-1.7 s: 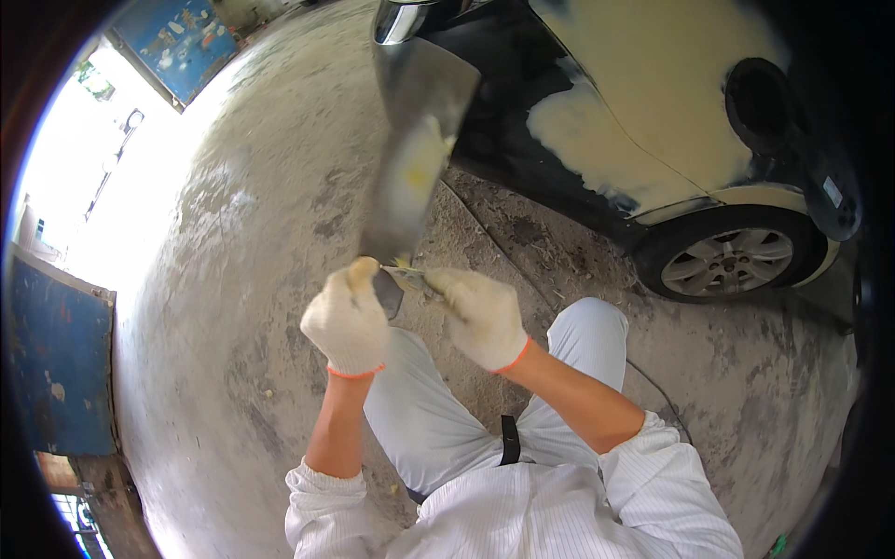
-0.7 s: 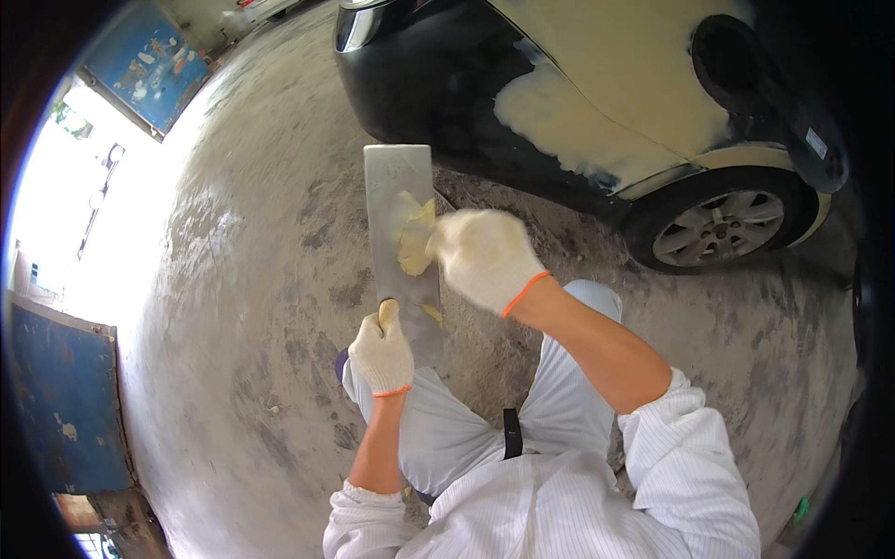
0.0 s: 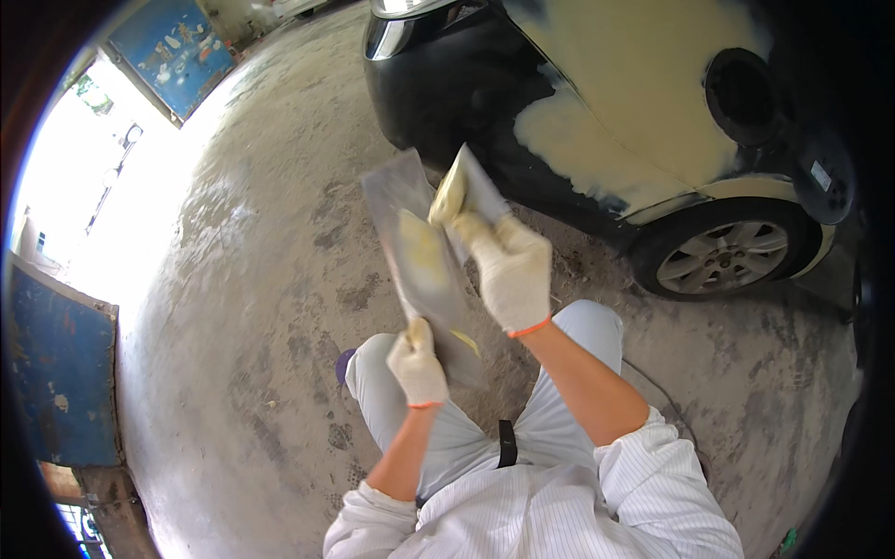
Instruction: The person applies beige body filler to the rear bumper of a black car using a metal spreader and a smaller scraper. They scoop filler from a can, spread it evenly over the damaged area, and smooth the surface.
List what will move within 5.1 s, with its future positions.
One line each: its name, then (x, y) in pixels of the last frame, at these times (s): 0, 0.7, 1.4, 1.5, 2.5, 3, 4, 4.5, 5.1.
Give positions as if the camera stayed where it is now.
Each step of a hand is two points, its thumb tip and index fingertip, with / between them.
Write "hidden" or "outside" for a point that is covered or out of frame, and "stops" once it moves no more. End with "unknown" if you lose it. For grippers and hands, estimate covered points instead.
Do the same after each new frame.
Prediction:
long rectangular metal spreader plate: (424, 266) (423, 253) (423, 261) (420, 261) (421, 165) (392, 250) (470, 266) (429, 254) (424, 253)
small metal scraper: (468, 200) (456, 240) (451, 219) (445, 230) (414, 277) (446, 312) (498, 161) (470, 296) (447, 198)
left hand: (416, 314)/(428, 337) (407, 304)/(403, 320) (408, 306)/(417, 334) (409, 308)/(420, 334) (364, 259)/(359, 273) (400, 305)/(409, 300) (453, 314)/(458, 319) (431, 305)/(443, 306) (412, 294)/(428, 289)
right hand: (466, 237)/(460, 236) (462, 255)/(463, 250) (458, 244)/(460, 249) (451, 257)/(457, 261) (440, 290)/(431, 264) (451, 301)/(456, 297) (513, 179)/(521, 151) (467, 291)/(475, 279) (458, 254)/(452, 224)

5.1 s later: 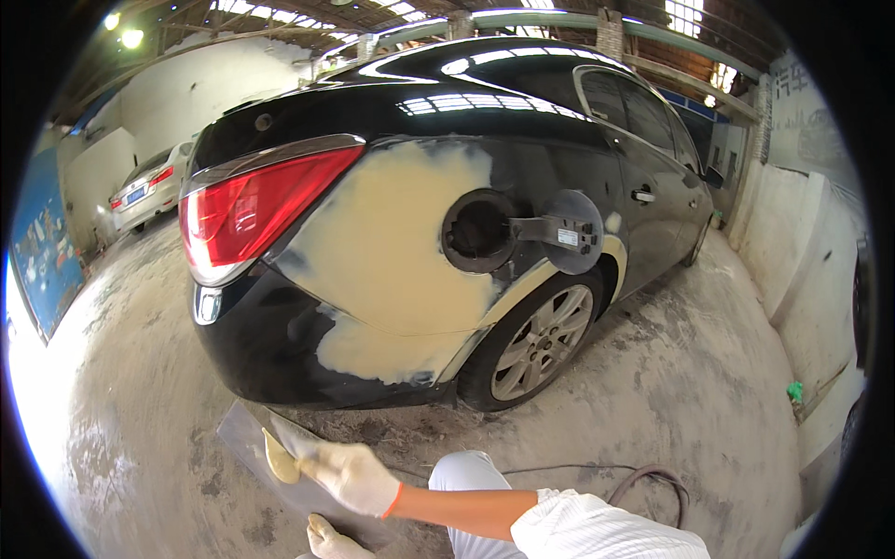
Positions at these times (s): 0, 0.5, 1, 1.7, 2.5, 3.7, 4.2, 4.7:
long rectangular metal spreader plate: (296, 482) (308, 473) (306, 470) (237, 455) (291, 478) (222, 469) (321, 494) (274, 490)
small metal scraper: (291, 442) (346, 407) (304, 447) (306, 434) (304, 462) (341, 476) (304, 421) (319, 495)
left hand: (304, 517)/(315, 509) (316, 513)/(320, 516) (314, 513)/(316, 519) (256, 514)/(264, 521) (302, 525)/(306, 533) (272, 513)/(283, 518) (343, 532)/(349, 536) (301, 528)/(314, 533)
right hand: (317, 480)/(303, 459) (341, 427)/(345, 423) (322, 464)/(324, 461) (315, 457)/(307, 442) (312, 475)/(315, 469) (341, 460)/(340, 450) (315, 423)/(312, 401) (327, 497)/(312, 479)

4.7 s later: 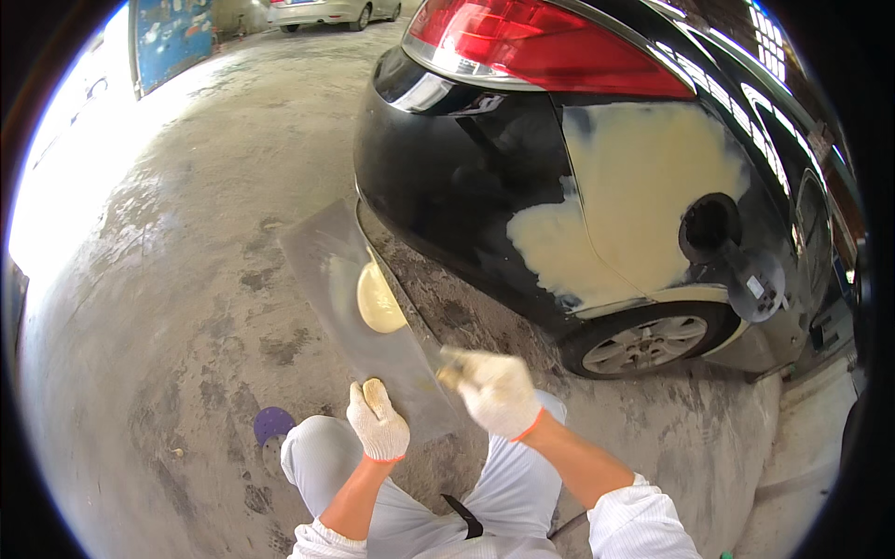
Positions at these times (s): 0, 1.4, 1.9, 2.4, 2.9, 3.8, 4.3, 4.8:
long rectangular metal spreader plate: (369, 324) (467, 272) (501, 254) (492, 225) (457, 222) (438, 224) (442, 227) (450, 228)
small metal scraper: (442, 361) (536, 325) (579, 290) (560, 294) (647, 155) (613, 133) (610, 131) (614, 141)
left hand: (375, 382)/(381, 392) (477, 332)/(464, 342) (511, 321)/(503, 335) (488, 286)/(483, 294) (461, 281)/(462, 288) (441, 281)/(439, 300) (441, 280)/(441, 295) (446, 278)/(446, 293)
right hand: (450, 367)/(446, 339) (540, 303)/(530, 309) (568, 325)/(579, 296) (577, 303)/(572, 285) (638, 173)/(629, 151) (598, 158)/(581, 135) (595, 149)/(579, 130) (600, 167)/(583, 145)

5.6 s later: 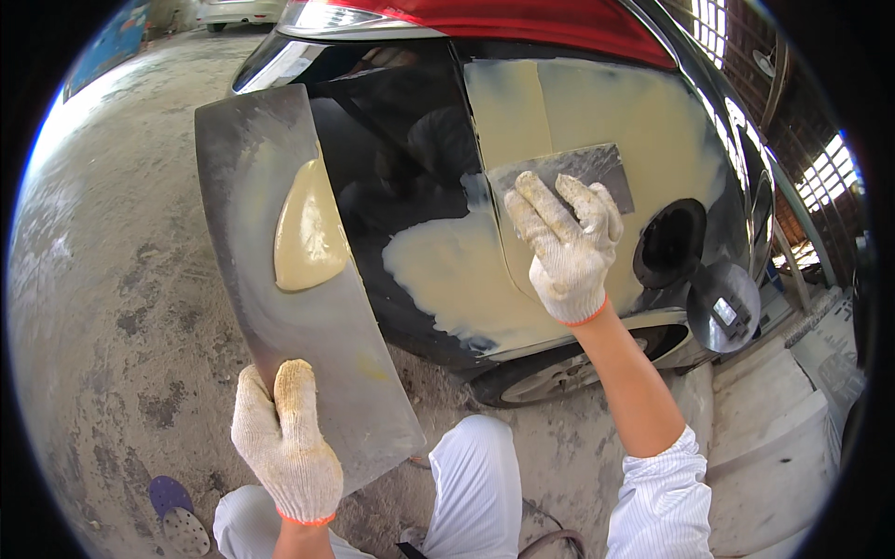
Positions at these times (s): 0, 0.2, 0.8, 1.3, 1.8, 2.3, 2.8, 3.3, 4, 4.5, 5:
long rectangular metal spreader plate: (298, 286) (307, 287) (339, 294) (387, 285) (278, 264) (273, 274) (275, 272) (287, 272) (326, 282) (351, 288) (392, 293)
small metal scraper: (562, 190) (561, 206) (564, 264) (475, 336) (566, 251) (579, 98) (571, 97) (563, 163) (559, 268) (566, 299) (588, 336)
left hand: (295, 363)/(297, 386) (303, 365)/(303, 392) (336, 377)/(336, 398) (397, 390)/(385, 392) (293, 371)/(298, 372) (272, 375)/(284, 396) (267, 366)/(283, 399) (278, 356)/(294, 383) (312, 367)/(321, 373) (340, 381)/(340, 395) (389, 394)/(392, 400)
right hand: (538, 230)/(517, 197) (536, 244)/(520, 216) (535, 296)/(527, 274) (471, 381)/(464, 349) (536, 271)/(534, 229) (551, 128)/(530, 90) (541, 132)/(520, 94) (540, 204)/(518, 170) (529, 296)/(521, 283) (537, 321)/(534, 313) (555, 355)/(558, 345)

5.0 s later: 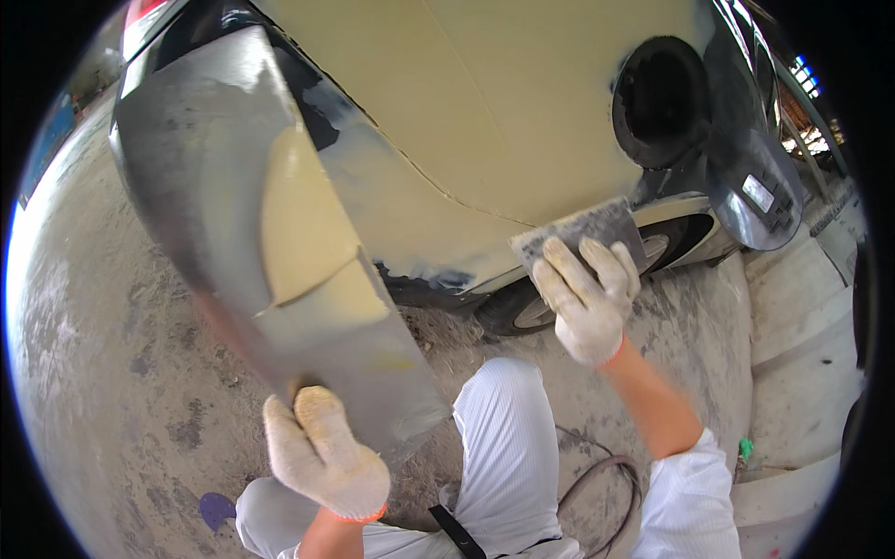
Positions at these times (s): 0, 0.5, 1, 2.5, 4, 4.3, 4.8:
long rectangular metal spreader plate: (277, 266) (328, 272) (284, 273) (152, 299) (205, 303) (221, 302) (241, 288)
small metal scraper: (579, 246) (497, 226) (409, 306) outside (504, 145) (519, 176) (551, 201)
left hand: (299, 387)/(315, 390) (360, 385)/(357, 391) (335, 393)/(334, 391) (189, 398)/(216, 405) (217, 387)/(241, 389) (230, 389)/(254, 385) (252, 391)/(269, 398)
right hand: (541, 279)/(539, 266) (498, 271)/(517, 214) (418, 365)/(379, 331) (357, 8)/outside (479, 204)/(454, 185) (491, 223)/(475, 212) (520, 239)/(511, 229)

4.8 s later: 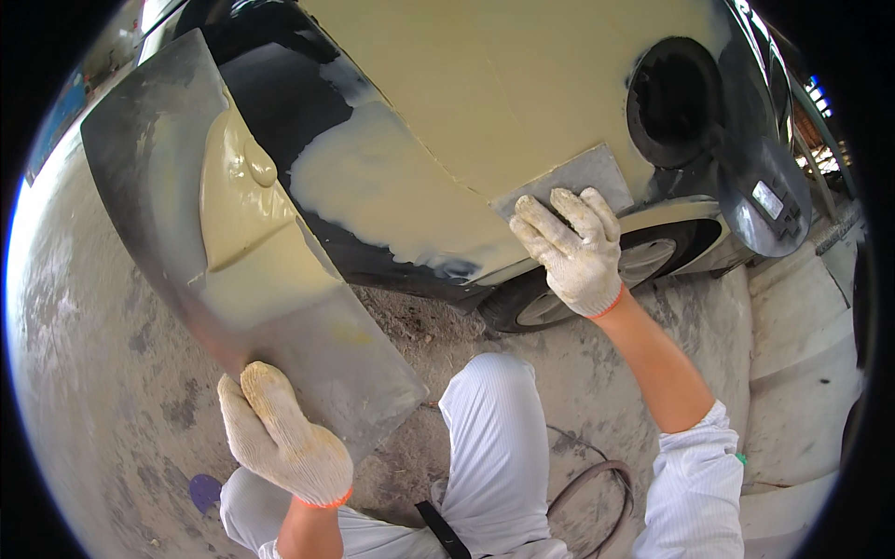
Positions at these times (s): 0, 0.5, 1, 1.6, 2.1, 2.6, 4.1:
long rectangular metal spreader plate: (245, 261) (270, 259) (282, 253) (334, 229) (166, 246) (163, 253) (220, 256)
small metal scraper: (562, 194) (585, 213) (615, 249) (396, 291) outside outside (579, 174)
left hand: (248, 366)/(265, 375) (272, 367)/(289, 378) (301, 369)/(317, 372) (362, 371)/(351, 364) (196, 363)/(211, 356) (190, 368)/(212, 368) (223, 357)/(251, 370)
right hand: (529, 231)/(521, 220) (553, 245)/(552, 237) (584, 277)/(578, 262) (405, 356)/(368, 311) (499, 33)/outside outside (549, 221)/(533, 201)

